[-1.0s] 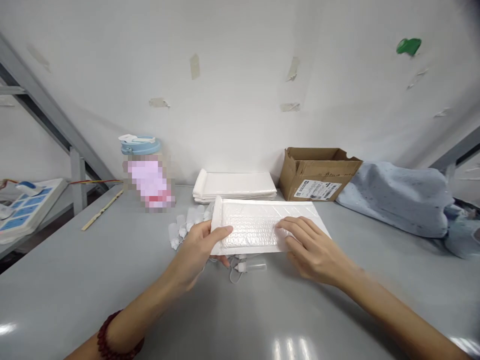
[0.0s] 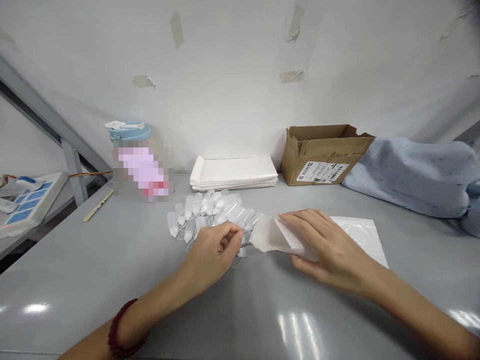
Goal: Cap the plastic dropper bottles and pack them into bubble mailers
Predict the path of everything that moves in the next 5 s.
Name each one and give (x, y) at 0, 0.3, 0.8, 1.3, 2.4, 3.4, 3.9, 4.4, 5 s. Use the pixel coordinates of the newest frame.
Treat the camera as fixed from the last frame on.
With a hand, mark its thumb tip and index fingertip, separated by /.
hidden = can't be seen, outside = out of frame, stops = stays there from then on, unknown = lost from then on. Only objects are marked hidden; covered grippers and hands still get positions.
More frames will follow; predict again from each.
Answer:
white bubble mailer: (319, 240) (319, 240) (321, 256) (333, 273) (337, 264) (328, 281) (321, 292) (314, 294) (310, 290)
clear plastic dropper bottle: (247, 252) (258, 262) (259, 249) (269, 275) hidden hidden hidden hidden hidden
clear plastic dropper bottle: (248, 239) (248, 239) (248, 239) (248, 239) (250, 226) hidden hidden hidden hidden
left hand: (243, 235)/(243, 247) (236, 263)/(235, 273) (241, 260)/(235, 270) (255, 277)/(249, 293) (237, 237)/(232, 249) (264, 293)/(253, 313) (255, 280)/(252, 299) (262, 314)/(259, 332) (260, 314)/(266, 333)
right hand: (295, 248)/(277, 219) (303, 254)/(279, 216) (299, 273)/(269, 232) (291, 290)/(260, 243) (290, 265)/(271, 226) (279, 312)/(251, 269) (281, 250)/(284, 264) (282, 250)/(285, 266) (282, 248)/(282, 262)

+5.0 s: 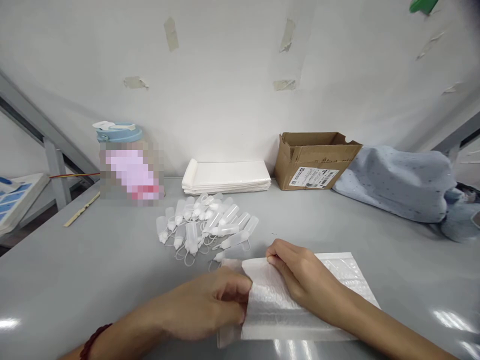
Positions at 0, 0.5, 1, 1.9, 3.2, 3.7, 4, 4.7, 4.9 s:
white bubble mailer: (300, 298) (313, 273) (315, 271) (308, 297) (325, 290) (324, 287) (325, 282) (351, 231) (329, 201)
left hand: (249, 325)/(255, 345) (213, 267)/(211, 278) (221, 264)/(216, 274) (257, 325)/(253, 338) (248, 294)/(257, 300) (247, 281)/(262, 281) (260, 316)/(268, 293) (273, 224)/(266, 245) (282, 195)/(284, 208)
right hand: (274, 254)/(274, 269) (289, 233)/(294, 247) (289, 232)/(295, 246) (275, 253)/(282, 270) (265, 357)/(264, 297) (265, 311)/(259, 310) (272, 305)/(270, 313) (317, 249)/(295, 246) (296, 216)/(295, 201)

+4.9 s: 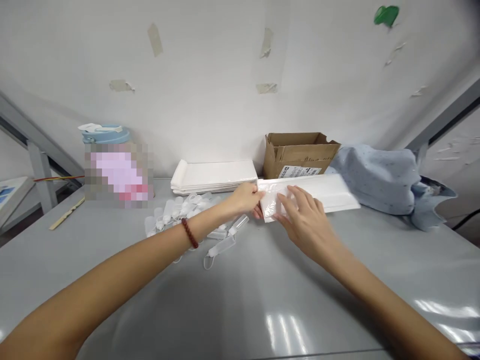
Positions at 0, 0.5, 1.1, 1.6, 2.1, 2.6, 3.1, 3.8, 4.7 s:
white bubble mailer: (307, 196) (295, 199) stops
white bubble mailer: (215, 172) (215, 172) (214, 171) (237, 199) (244, 209) (272, 245) (274, 240) (282, 237) (272, 229)
clear plastic dropper bottle: (222, 246) (222, 246) (222, 246) (222, 246) (222, 246) hidden hidden (218, 234) hidden
left hand: (266, 192)/(268, 204) (248, 186)/(243, 180) (229, 180)/(227, 177) (250, 209)/(242, 207) (206, 214)/(215, 208) (241, 258)/(242, 259) (235, 237)/(228, 251) (208, 246)/(199, 252) (194, 222)/(195, 223)
right hand: (278, 212)/(278, 197) (288, 217)/(274, 200) (279, 216)/(270, 211) (282, 213)/(267, 205) (271, 230)/(263, 200) (260, 266)/(250, 215) (268, 249)/(253, 225) (272, 252)/(256, 219) (272, 246)/(262, 207)

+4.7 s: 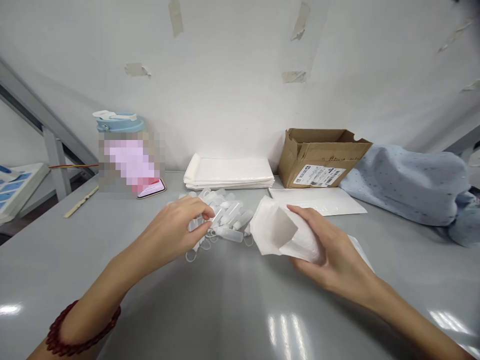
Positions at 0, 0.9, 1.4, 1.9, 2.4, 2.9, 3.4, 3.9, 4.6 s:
white bubble mailer: (309, 238) (312, 245) (311, 262) (309, 270) (310, 269) (310, 265) (310, 263) (310, 264) (312, 256)
clear plastic dropper bottle: (229, 234) (228, 231) (257, 257) hidden hidden hidden hidden hidden hidden
clear plastic dropper bottle: hidden hidden hidden hidden hidden hidden hidden (219, 214) (239, 218)
left hand: (212, 221)/(213, 221) (212, 227)/(207, 233) (245, 254)/(246, 258) (247, 282)/(245, 310) (246, 288)/(240, 299) (238, 240)/(243, 251) (216, 228)/(215, 231) (213, 229)/(213, 233) (218, 222)/(213, 232)
right hand: (298, 253)/(287, 210) (293, 258)/(279, 216) (282, 271)/(265, 232) (283, 282)/(260, 243) (284, 281)/(260, 244) (285, 276)/(264, 238) (286, 273)/(265, 235) (286, 273)/(265, 236) (288, 265)/(274, 224)

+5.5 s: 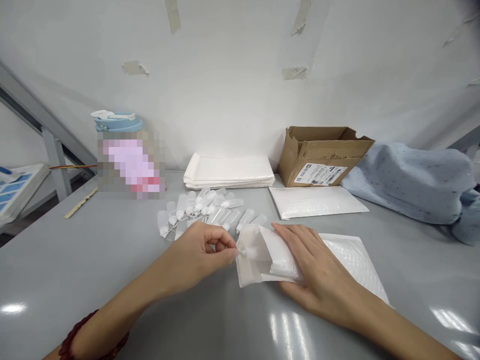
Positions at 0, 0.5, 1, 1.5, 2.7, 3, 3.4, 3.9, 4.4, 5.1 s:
white bubble mailer: (311, 262) (312, 268) (311, 270) (310, 270) (309, 273) stops
clear plastic dropper bottle: (254, 253) (261, 260) hidden hidden hidden hidden hidden hidden hidden hidden
left hand: (240, 253)/(235, 262) (254, 263)/(250, 279) (254, 272)/(251, 287) (246, 268)/(241, 282) (250, 274)/(244, 291) (252, 285)/(247, 295) (251, 287)/(245, 295) (251, 280)/(243, 291) (252, 295)/(246, 311) (259, 295)/(269, 306)
right hand: (284, 271)/(270, 228) (281, 277)/(265, 235) (282, 282)/(264, 238) (281, 284)/(264, 239) (280, 284)/(260, 242) (283, 291)/(257, 248) (282, 291)/(259, 248) (281, 290)/(258, 247) (278, 289)/(256, 248) (278, 287)/(257, 248)

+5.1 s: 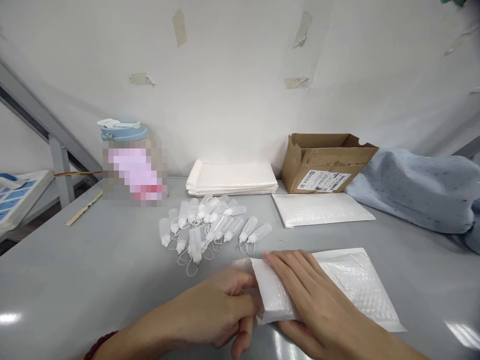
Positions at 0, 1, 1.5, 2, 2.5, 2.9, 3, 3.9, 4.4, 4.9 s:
white bubble mailer: (318, 289) (316, 277) (318, 285) (321, 284) (320, 282) stops
left hand: (265, 312)/(276, 325) (251, 271)/(230, 302) (238, 294)/(226, 306) (259, 291)/(244, 310) (256, 293)/(261, 271) (258, 302)/(258, 286) (252, 306)/(256, 292) (252, 293)/(255, 279) (251, 280)/(245, 295) unknown
right hand: (284, 303)/(262, 260) (299, 292)/(301, 230) (265, 324)/(253, 272) (264, 330)/(255, 271) (261, 324)/(250, 275) (259, 323)/(251, 276) (260, 322)/(251, 276) (265, 326)/(251, 316) (264, 338)/(243, 324) (269, 322)/(246, 307)

